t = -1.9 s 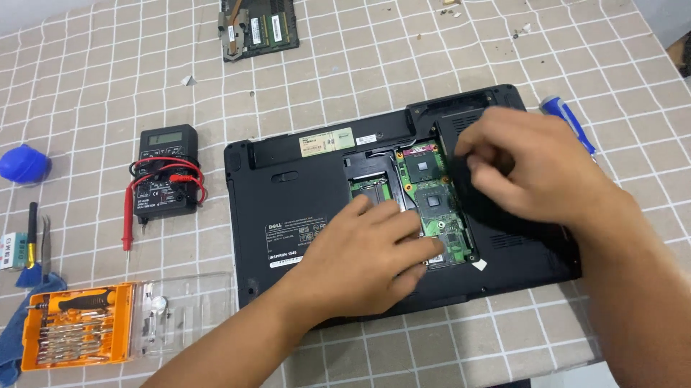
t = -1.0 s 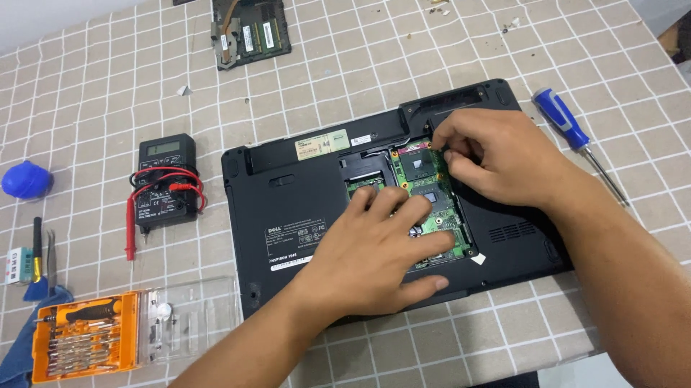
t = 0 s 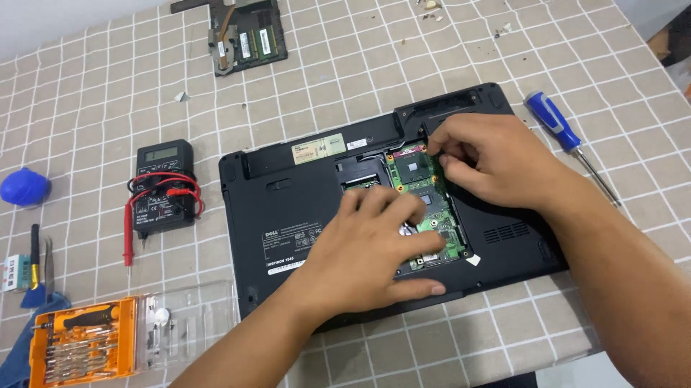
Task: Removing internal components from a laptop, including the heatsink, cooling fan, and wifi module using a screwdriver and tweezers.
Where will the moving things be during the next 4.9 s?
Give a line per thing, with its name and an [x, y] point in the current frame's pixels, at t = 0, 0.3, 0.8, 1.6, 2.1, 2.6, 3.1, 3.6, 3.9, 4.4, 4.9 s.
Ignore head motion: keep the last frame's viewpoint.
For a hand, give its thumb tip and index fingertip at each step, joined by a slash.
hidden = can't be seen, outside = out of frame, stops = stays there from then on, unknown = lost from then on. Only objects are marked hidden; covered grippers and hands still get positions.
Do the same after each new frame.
metal tweezers: [50, 267] [50, 267] [50, 267] [50, 267] [40, 241] [25, 200] [369, 102] [445, 222] [460, 236] [462, 248] [458, 253]
left hand: [439, 292]/[430, 252] [443, 292]/[431, 252] [428, 263]/[425, 216] [429, 175]/[435, 186] unknown
right hand: [448, 161]/[433, 155] [448, 161]/[435, 156] [440, 160]/[437, 152] [157, 254]/[153, 244] [18, 298]/[7, 309] outside [364, 117]/[384, 110] [444, 234]/[436, 229] [452, 250]/[455, 250] [456, 260]/[467, 253] [452, 264]/[469, 261]

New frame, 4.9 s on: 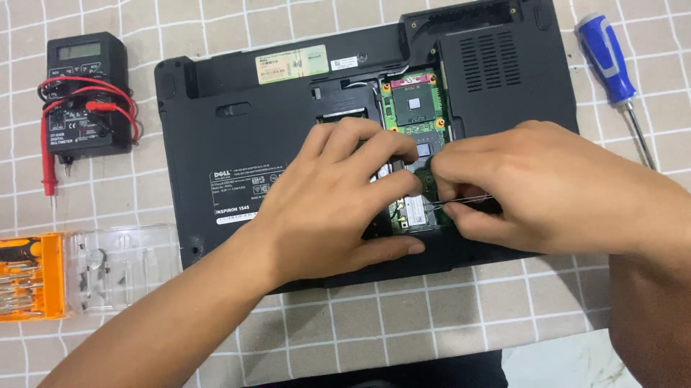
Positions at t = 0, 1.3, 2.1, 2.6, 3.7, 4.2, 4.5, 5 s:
metal tweezers: [464, 200] [466, 206] [456, 200] [433, 209] [432, 190] [442, 188] [426, 204] [423, 196]
left hand: [418, 248]/[402, 192] [419, 248]/[411, 186] [420, 255]/[427, 146] [418, 252]/[421, 137] [416, 254]/[420, 151] stops
right hand: [458, 213]/[480, 211] [453, 214]/[467, 216] [434, 218]/[435, 195] [402, 225]/[430, 225] [455, 192]/[449, 181] [444, 201]/[451, 189] [435, 206]/[449, 198] [427, 197]/[441, 194]

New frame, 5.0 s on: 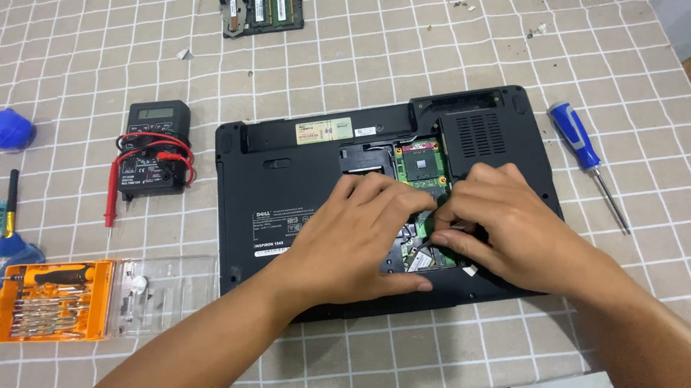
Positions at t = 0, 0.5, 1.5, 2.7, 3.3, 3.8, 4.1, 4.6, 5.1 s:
metal tweezers: [431, 238] [429, 227] [476, 233] [509, 224] [531, 233] [615, 195] [584, 210] [537, 243] [548, 246]
small wifi card with white label: [420, 260] [420, 255] [426, 253] [441, 243] [453, 236] [498, 197] [474, 213] [446, 230] [459, 223]
black and white antenna wires: [392, 163] [392, 163] [392, 163] [411, 230] [413, 233] [435, 185] [413, 191] [396, 207] [403, 194]
left hand: [426, 288]/[428, 204] [428, 288]/[424, 215] [421, 254]/[409, 246] [401, 243]/[413, 220] [405, 234]/[403, 221] [395, 208]/[384, 166] [400, 213]/[403, 170] [392, 198]/[388, 199] [397, 203]/[400, 180]
right hand: [434, 239]/[445, 237] [428, 225]/[441, 223] [462, 271]/[481, 222] [449, 239]/[500, 235] [457, 234]/[518, 236] [504, 193]/[561, 209] [485, 208]/[543, 222] [455, 232]/[516, 237] [467, 221]/[528, 233]

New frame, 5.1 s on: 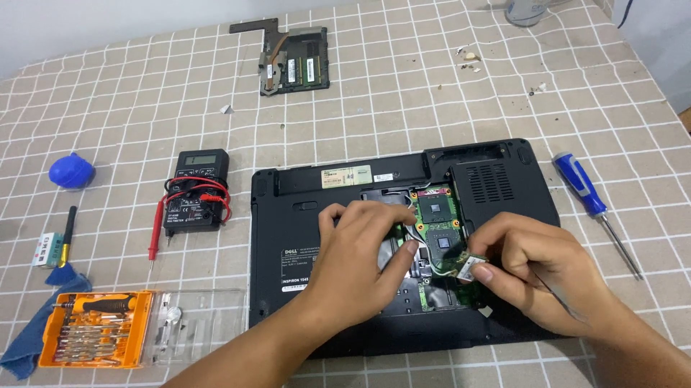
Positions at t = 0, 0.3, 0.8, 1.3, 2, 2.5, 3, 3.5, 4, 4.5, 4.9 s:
metal tweezers: [553, 291] [557, 291] [591, 255] [538, 275] [474, 226] [463, 245] [459, 260] [462, 228] [456, 219] [489, 228] [476, 255]
small wifi card with white label: [470, 267] [477, 265] [501, 223] [458, 243] [417, 215] [413, 223] [410, 224] [412, 221] [418, 213] [417, 214] [413, 216]
black and white antenna wires: [418, 238] [417, 233] [435, 186] [432, 243] [392, 217] [398, 221] stops
left hand: [412, 247]/[415, 226] [415, 253]/[413, 214] [410, 245]/[386, 185] [424, 264]/[433, 232] [391, 226]/[400, 213] [397, 229]/[398, 228] [395, 228]/[394, 231] [396, 225]/[399, 226] [401, 231]/[401, 232] [403, 233]/[403, 228] [402, 231]/[397, 229]
right hand: [477, 265]/[534, 278] [482, 260]/[536, 277] [510, 225]/[559, 256] [471, 247]/[521, 269] [425, 213]/[465, 236] [420, 221]/[458, 241] [415, 224]/[454, 244] [416, 220]/[459, 235] [422, 213]/[468, 225] [423, 213]/[470, 230] [418, 218]/[464, 240]

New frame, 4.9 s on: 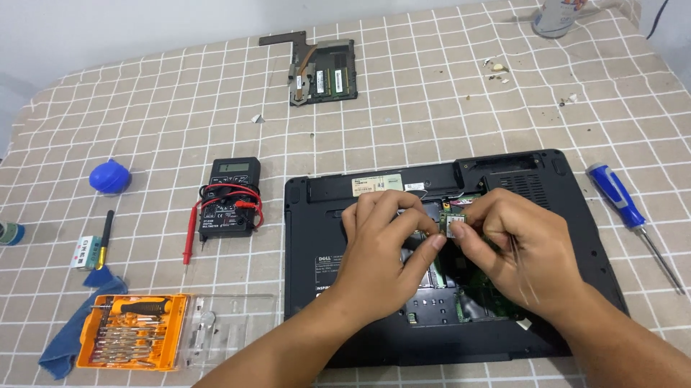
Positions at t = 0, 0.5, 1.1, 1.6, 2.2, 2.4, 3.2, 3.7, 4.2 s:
metal tweezers: [520, 265] [510, 267] [529, 245] [546, 226] [551, 227] [550, 227] [555, 236] [557, 229] [571, 216]
small wifi card with white label: [453, 225] [452, 225] [452, 220] [457, 221] [468, 214] [466, 215] [464, 216] [452, 229] [457, 224]
black and white antenna wires: [438, 230] [438, 230] [438, 226] [426, 225] [423, 228] [423, 228] [432, 209] [428, 246] [398, 237]
left hand: [442, 240]/[436, 238] [440, 239]/[435, 238] [437, 237]/[436, 237] [434, 231]/[434, 232] [429, 234]/[437, 231] [429, 234]/[437, 231] [434, 235]/[442, 241] [450, 252]/[434, 211] [432, 230]/[440, 241]
right hand: [458, 227]/[508, 249] [456, 224]/[505, 250] [458, 218]/[508, 239] [466, 219]/[517, 237] [474, 212]/[523, 236] [473, 213]/[523, 236] [471, 220]/[524, 240] [468, 225]/[521, 239] [474, 224]/[528, 234]

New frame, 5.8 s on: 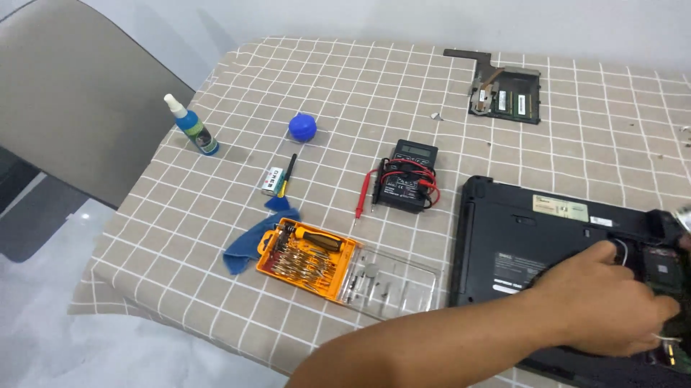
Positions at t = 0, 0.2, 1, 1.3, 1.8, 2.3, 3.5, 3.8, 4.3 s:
metal tweezers: hidden hidden [585, 45] [561, 50] [560, 63] outside outside outside hidden
small wifi card with white label: hidden [631, 173] [535, 75] [521, 84] stops
black and white antenna wires: [623, 250] [620, 255] [614, 254] [612, 254] [614, 252] [665, 297] stops
left hand: [652, 340]/[653, 316] [650, 345]/[644, 324] [620, 327]/[611, 334] [621, 314]/[601, 328] [649, 326]/[629, 316] [670, 274]/[668, 265] [670, 225]/[654, 190] [606, 195]/[599, 170] [545, 292]/[516, 245]

